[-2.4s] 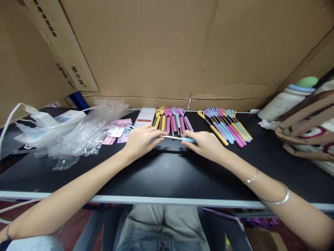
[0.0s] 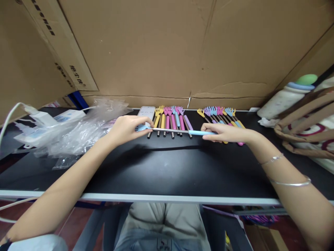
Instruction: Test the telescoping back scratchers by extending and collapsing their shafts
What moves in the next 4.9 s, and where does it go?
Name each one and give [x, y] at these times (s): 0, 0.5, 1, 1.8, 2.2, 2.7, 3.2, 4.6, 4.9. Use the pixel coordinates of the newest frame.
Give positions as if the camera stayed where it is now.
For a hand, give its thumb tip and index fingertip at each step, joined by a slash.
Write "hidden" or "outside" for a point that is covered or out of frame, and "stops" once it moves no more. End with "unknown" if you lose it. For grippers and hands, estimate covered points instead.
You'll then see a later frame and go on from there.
left hand: [150, 130]/[150, 127] [150, 128]/[150, 127] [150, 128]/[149, 126] [149, 128]/[148, 126] [151, 130]/[150, 130] [152, 131]/[150, 132] stops
right hand: [202, 138]/[206, 138] [201, 130]/[202, 134] [202, 129]/[204, 136] [196, 129]/[197, 131] [193, 133]/[195, 132] [194, 132]/[196, 131] [193, 132]/[195, 131] [192, 132]/[193, 134] [191, 132]/[193, 133]

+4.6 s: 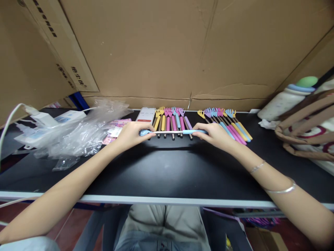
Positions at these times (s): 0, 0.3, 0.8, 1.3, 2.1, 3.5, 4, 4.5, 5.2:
blue telescoping back scratcher: [173, 132] [173, 132] [173, 133] [173, 136] [171, 132] [171, 132] [171, 134] [171, 137] [173, 139]
left hand: [155, 134]/[153, 134] [155, 134]/[153, 135] [157, 137]/[155, 138] [158, 137]/[155, 139] [155, 133]/[152, 133] [156, 134]/[152, 135] [156, 136]/[153, 137] [157, 138]/[154, 139] [160, 138]/[157, 138]
right hand: [193, 133]/[194, 136] [192, 134]/[193, 134] [191, 136]/[195, 135] [192, 136]/[196, 137] [195, 135]/[196, 139] [194, 135]/[193, 133] [192, 138]/[192, 136] [191, 138]/[194, 138] [188, 142]/[188, 141]

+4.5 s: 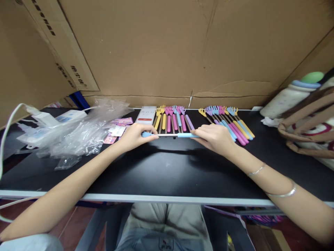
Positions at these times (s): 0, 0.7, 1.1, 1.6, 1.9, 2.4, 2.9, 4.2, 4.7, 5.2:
left hand: [158, 137]/[155, 138] [161, 137]/[158, 137] [158, 133]/[155, 133] [158, 135]/[155, 135] [158, 136]/[155, 135] [158, 135]/[154, 136] [158, 137]/[155, 136] [162, 138]/[158, 138] [164, 139]/[162, 138] [164, 141]/[161, 139]
right hand: [193, 136]/[195, 137] [190, 141]/[189, 139] [198, 131]/[200, 141] [195, 134]/[196, 143] [193, 135]/[195, 144] [192, 136]/[194, 140] [190, 140]/[192, 140] [189, 139]/[192, 138] [186, 139]/[188, 137] [186, 142]/[187, 140]

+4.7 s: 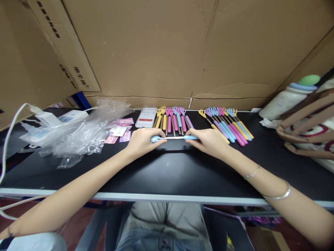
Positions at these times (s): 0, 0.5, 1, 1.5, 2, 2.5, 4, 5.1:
blue telescoping back scratcher: [176, 138] [176, 139] [174, 128] [183, 121] [188, 123] [188, 122] [187, 125] [182, 139]
left hand: [165, 140]/[162, 138] [165, 141]/[162, 139] [152, 130]/[149, 128] [137, 121]/[134, 121] [118, 122]/[118, 121] [112, 121]/[112, 120] [118, 124]/[122, 125] [172, 138]/[167, 140]
right hand: [187, 140]/[189, 138] [186, 142]/[187, 140] [198, 131]/[200, 130] [234, 126]/[232, 124] [255, 126]/[252, 123] [261, 125]/[258, 122] [252, 129]/[248, 126] [191, 140]/[193, 143]

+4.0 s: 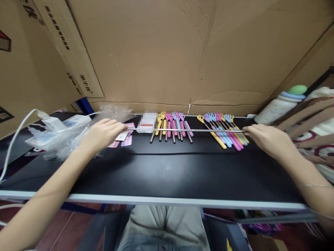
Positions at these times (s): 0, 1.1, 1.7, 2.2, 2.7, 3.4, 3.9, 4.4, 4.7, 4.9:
blue telescoping back scratcher: [185, 130] [180, 144] [181, 129] [186, 129] [186, 130] [181, 136] [182, 144] [179, 143] [181, 130] [182, 126]
left hand: [121, 129]/[124, 130] [171, 142]/[166, 144] [132, 128]/[129, 128] [108, 124]/[107, 126] [111, 127]/[110, 126] [153, 136]/[148, 139] [171, 142]/[163, 146] [169, 142]/[162, 142] [140, 128]/[135, 128] [121, 123]/[116, 124]
right hand: [247, 134]/[243, 131] [189, 145]/[191, 147] [227, 134]/[230, 134] [262, 133]/[262, 133] [260, 136]/[260, 134] [208, 138]/[210, 140] [191, 144]/[195, 147] [190, 145]/[191, 144] [221, 134]/[222, 132] [241, 130]/[242, 129]

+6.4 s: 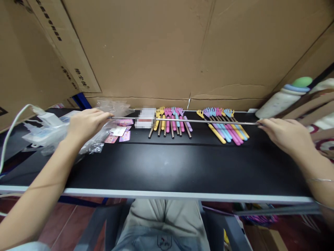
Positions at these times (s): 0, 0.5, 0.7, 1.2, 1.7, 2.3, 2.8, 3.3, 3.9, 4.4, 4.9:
blue telescoping back scratcher: [185, 121] [178, 131] [180, 129] [178, 137] [176, 136] [179, 118] [187, 117] [187, 117] [185, 121] [185, 120] [186, 117]
left hand: [108, 118]/[109, 116] [146, 130]/[145, 131] [151, 128]/[147, 129] [169, 137]/[163, 138] [164, 135]/[157, 134] [108, 112]/[105, 115] [104, 110]/[102, 114] [104, 111]/[103, 113] [105, 115]/[103, 113] [90, 105]/[90, 104] [89, 109]/[92, 101]
right hand: [259, 128]/[259, 124] [208, 132]/[209, 131] [209, 130]/[209, 130] [189, 139]/[192, 140] [187, 138]/[191, 137] [250, 122]/[250, 121] [269, 124]/[269, 122] [269, 126]/[270, 123] [263, 128]/[266, 126] unknown

